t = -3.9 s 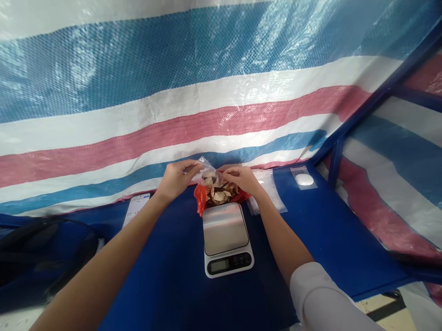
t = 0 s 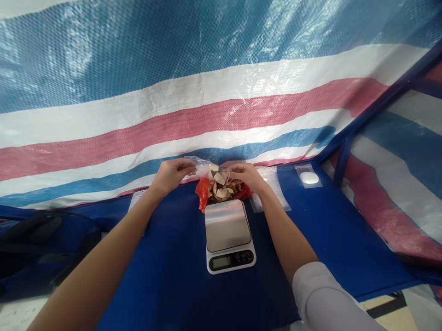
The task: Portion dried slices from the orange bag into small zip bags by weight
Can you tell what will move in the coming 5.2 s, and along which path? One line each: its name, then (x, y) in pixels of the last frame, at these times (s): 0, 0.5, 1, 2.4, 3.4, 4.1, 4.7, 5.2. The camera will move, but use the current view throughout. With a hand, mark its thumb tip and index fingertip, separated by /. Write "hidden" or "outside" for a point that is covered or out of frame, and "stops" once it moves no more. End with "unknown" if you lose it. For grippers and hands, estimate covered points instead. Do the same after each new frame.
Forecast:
left hand: (197, 168)/(196, 168) (195, 164)/(195, 166) (195, 164)/(194, 166) (197, 165)/(194, 165) (205, 166)/(204, 172) (204, 168)/(203, 173) (206, 168)/(205, 173) (202, 171)/(197, 179)
right hand: (225, 174)/(225, 174) (225, 174)/(226, 174) (225, 174)/(222, 174) (221, 178)/(220, 178) (219, 181)/(216, 168) (219, 182)/(216, 172) (217, 181)/(215, 173) unknown

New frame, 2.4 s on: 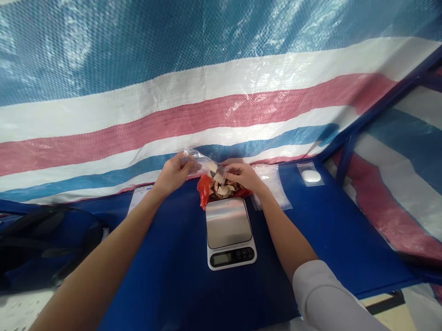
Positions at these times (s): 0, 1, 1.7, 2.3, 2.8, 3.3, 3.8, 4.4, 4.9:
left hand: (198, 162)/(194, 161) (207, 163)/(204, 169) (205, 165)/(204, 170) (207, 165)/(206, 170) (203, 168)/(198, 176) (200, 165)/(198, 171) stops
right hand: (222, 175)/(221, 175) (220, 178)/(217, 165) (220, 179)/(217, 169) (218, 178)/(216, 170) unknown

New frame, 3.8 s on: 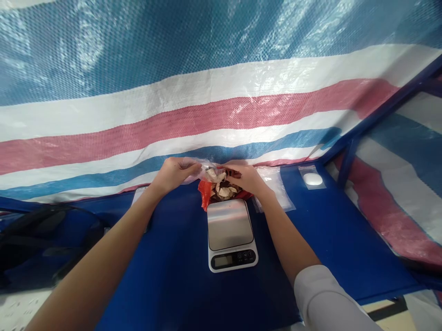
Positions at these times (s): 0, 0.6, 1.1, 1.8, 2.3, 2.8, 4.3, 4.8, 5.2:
left hand: (203, 166)/(201, 170) (205, 163)/(204, 172) (206, 166)/(203, 172) (208, 169)/(207, 171) (208, 169)/(206, 174) (212, 166)/(211, 170) (211, 165)/(208, 172) (209, 163)/(205, 170) (212, 164)/(209, 171)
right hand: (228, 176)/(218, 167) (227, 170)/(221, 166) (230, 170)/(225, 172) (230, 168)/(225, 169) (229, 169)/(229, 169) (229, 170)/(226, 170) (230, 172)/(228, 169) (225, 178)/(222, 169) (224, 176)/(223, 168)

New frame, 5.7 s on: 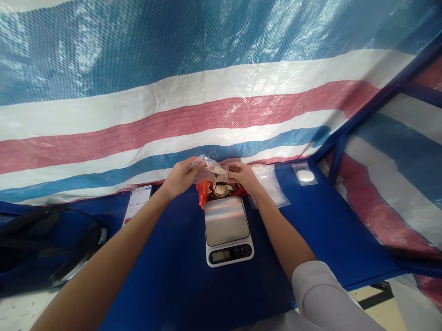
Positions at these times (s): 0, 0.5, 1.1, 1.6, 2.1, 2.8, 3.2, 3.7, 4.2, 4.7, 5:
clear zip bag: (211, 169) (208, 169) (206, 169) (205, 166) (204, 170) (198, 179) (208, 201) (216, 209) (221, 218) (222, 220) (248, 212)
right hand: (222, 173)/(222, 168) (224, 172)/(224, 165) (222, 173)/(223, 167) (225, 170)/(221, 169) (219, 176)/(217, 173) (225, 173)/(224, 166) (230, 195)/(231, 186) (234, 204)/(236, 197) (235, 209)/(234, 200) (241, 209)/(240, 198) (263, 195)/(259, 186)

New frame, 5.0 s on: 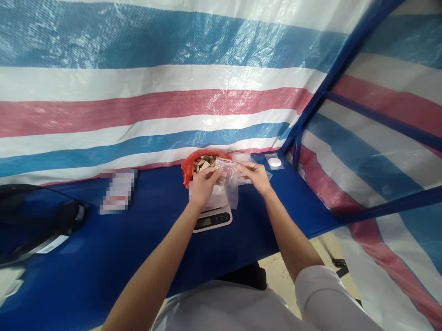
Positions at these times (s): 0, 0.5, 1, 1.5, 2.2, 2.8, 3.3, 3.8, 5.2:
clear zip bag: (225, 181) (247, 165) (246, 167) stops
spare clear zip bags: (247, 165) (247, 165) (247, 165) (258, 174) (249, 169) hidden hidden hidden hidden
left hand: (224, 168)/(225, 172) (242, 167)/(241, 168) (254, 181)/(251, 177) (250, 182)/(248, 174) (252, 183)/(247, 170) (252, 184)/(248, 172) (250, 182)/(248, 175) (249, 181)/(248, 175) (216, 184)/(216, 177)
right hand: (237, 167)/(235, 164) (252, 151)/(252, 152) (248, 158)/(247, 157) (252, 162)/(249, 156) (247, 157)/(246, 156) (243, 161)/(238, 159) (242, 159)/(239, 157) (240, 162)/(235, 162) (237, 186)/(233, 180)

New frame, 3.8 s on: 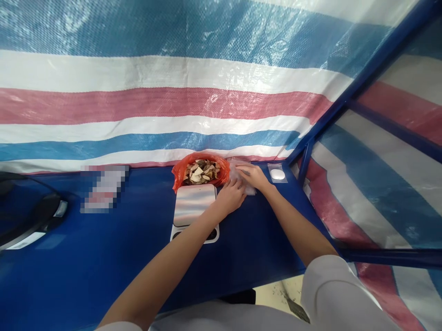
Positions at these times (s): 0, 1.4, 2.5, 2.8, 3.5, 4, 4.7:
left hand: (245, 194)/(245, 186) (204, 196)/(207, 187) (169, 205)/(168, 191) (169, 204)/(168, 190) (167, 190)/(166, 180) stops
right hand: (238, 170)/(233, 169) (230, 198)/(227, 191) (224, 203)/(223, 190) (224, 203)/(223, 190) (235, 181)/(233, 173) (232, 178)/(230, 169) (238, 170)/(238, 169)

